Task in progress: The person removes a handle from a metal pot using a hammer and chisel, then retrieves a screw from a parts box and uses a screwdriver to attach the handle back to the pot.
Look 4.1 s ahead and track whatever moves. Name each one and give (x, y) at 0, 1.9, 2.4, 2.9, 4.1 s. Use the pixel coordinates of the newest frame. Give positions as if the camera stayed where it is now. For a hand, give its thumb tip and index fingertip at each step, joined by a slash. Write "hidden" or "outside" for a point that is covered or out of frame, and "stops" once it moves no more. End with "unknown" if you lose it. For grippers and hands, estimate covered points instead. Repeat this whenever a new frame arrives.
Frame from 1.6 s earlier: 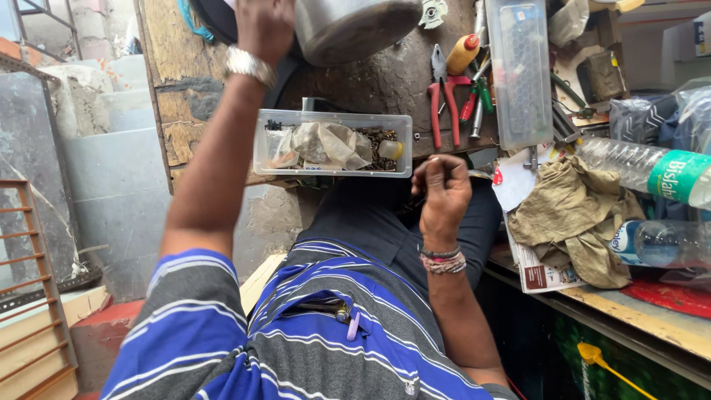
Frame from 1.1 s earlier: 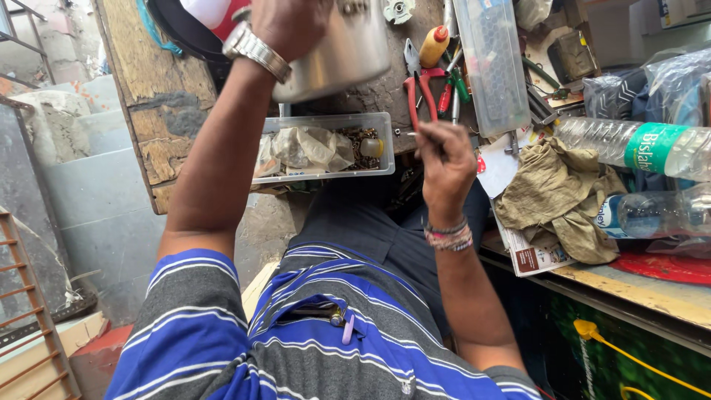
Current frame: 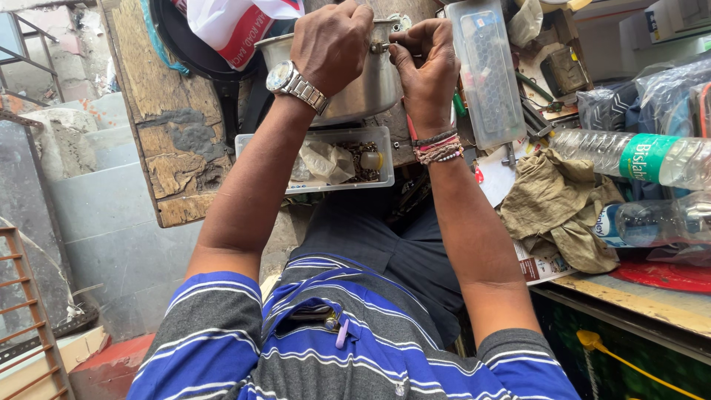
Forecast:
metal pot: (353, 78) (351, 73) (352, 65) (353, 58) (356, 57)
small silver screw: (387, 46) hidden (396, 24) (396, 22) hidden
right hand: (390, 43)/(410, 34) (389, 39)/(405, 45) (401, 8)/(406, 5) (404, 9)/(406, 15) (404, 2)/(416, 28)

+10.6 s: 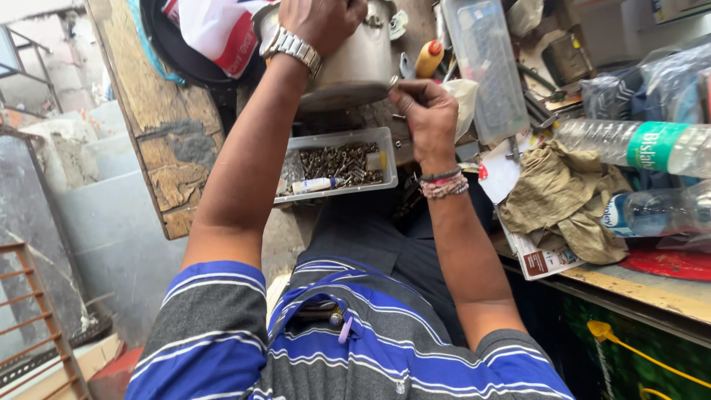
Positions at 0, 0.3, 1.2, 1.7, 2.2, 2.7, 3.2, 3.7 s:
small silver screw: (394, 81) (385, 56) (380, 17) stops
right hand: (392, 92)/(395, 84) (389, 62)/(392, 51) (384, 17)/(389, 4) (378, 8)/(395, 8) (371, 9)/(398, 8) (382, 16)/(381, 4) (374, 8)/(397, 13) (374, 5)/(397, 13)

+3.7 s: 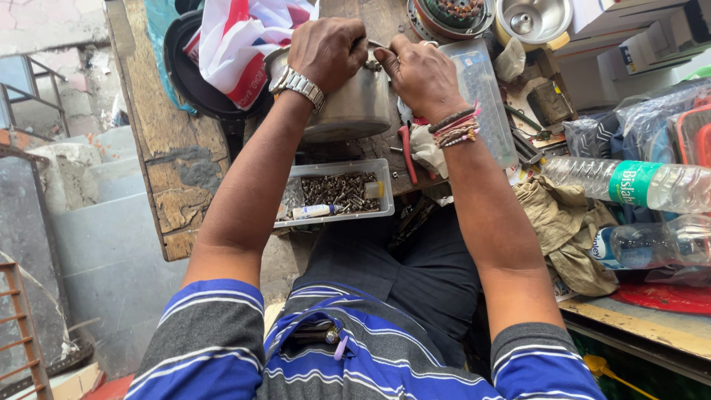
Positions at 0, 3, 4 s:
long clear lidded plastic box: (482, 102) (482, 120) (476, 81)
left hand: (364, 40)/(354, 43) (374, 77)/(364, 67) (378, 79)/(373, 64)
right hand: (376, 53)/(396, 60) (460, 168)/(498, 131) (500, 131)/(519, 118)

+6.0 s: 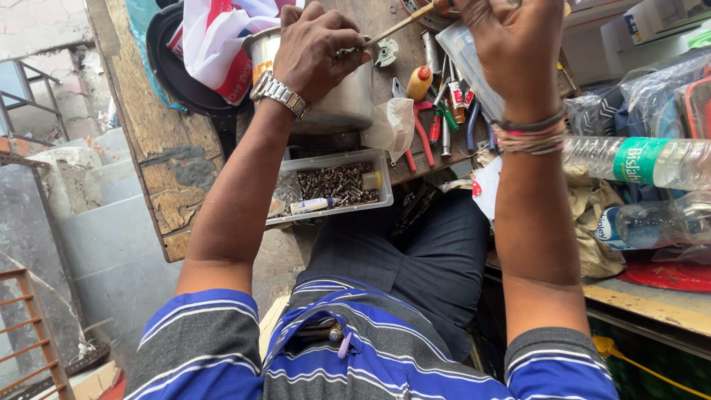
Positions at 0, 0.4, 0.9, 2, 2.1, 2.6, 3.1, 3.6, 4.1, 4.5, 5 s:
metal pot: (330, 94) (331, 96) (332, 94) (329, 92) (329, 92) (319, 64) (311, 39) (306, 36) (311, 51) (333, 95) (335, 104)
black-handled screwdriver: hidden (439, 8) (433, 1) (429, 2) (428, 1) (485, 142) (483, 202) (475, 201) (468, 200) (512, 120) (462, 71)
left hand: (370, 57)/(363, 49) (369, 56)/(363, 48) (370, 56)/(362, 50) (368, 53)/(361, 46) (368, 52)/(361, 46) outside outside outside outside (374, 74)/(368, 59) (381, 93)/(383, 71)

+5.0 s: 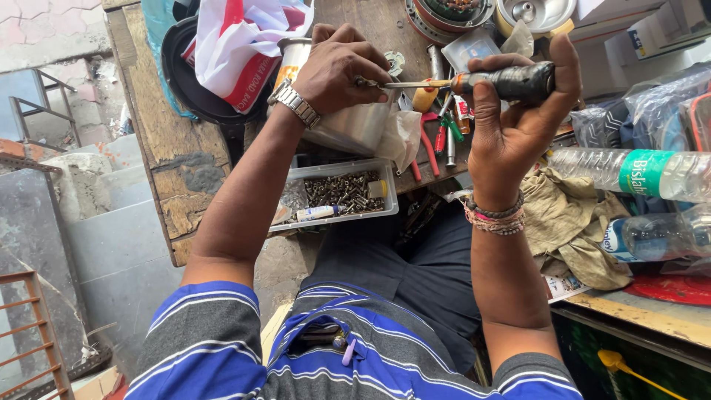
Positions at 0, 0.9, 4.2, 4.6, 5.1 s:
metal pot: (342, 114) (340, 111) hidden (329, 66) (326, 70)
black-handled screwdriver: (467, 84) (448, 64) (476, 122) (415, 77) (376, 62)
right hand: (473, 81)/(555, 46) (550, 29)/(502, 25) (461, 125)/(513, 101) (422, 99)/(465, 91) (383, 82)/(417, 74)

